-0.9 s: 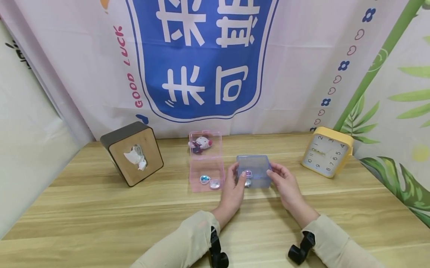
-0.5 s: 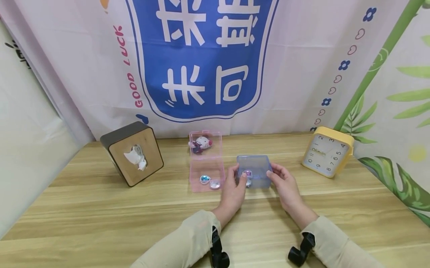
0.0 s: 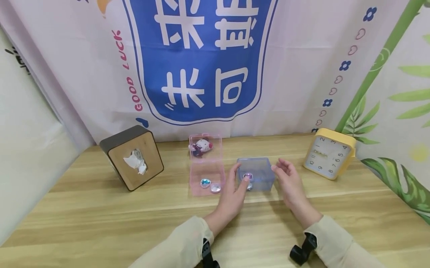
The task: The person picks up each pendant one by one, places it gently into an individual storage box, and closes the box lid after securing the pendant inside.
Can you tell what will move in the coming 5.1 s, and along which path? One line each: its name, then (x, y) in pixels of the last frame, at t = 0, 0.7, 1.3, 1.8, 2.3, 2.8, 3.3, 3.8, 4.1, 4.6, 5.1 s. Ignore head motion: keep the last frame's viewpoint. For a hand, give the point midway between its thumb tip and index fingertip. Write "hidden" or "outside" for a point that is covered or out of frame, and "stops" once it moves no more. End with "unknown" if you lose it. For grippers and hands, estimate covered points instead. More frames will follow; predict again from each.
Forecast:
left hand: (237, 169) (185, 170) (181, 172) (186, 175) (188, 176) (188, 176) (188, 175) (188, 176) (188, 176) (189, 176) (185, 175)
right hand: (269, 162) (239, 141) (218, 141) (211, 143) (211, 138) (213, 142) (214, 148) (215, 157) (215, 162) (215, 167) (215, 172)

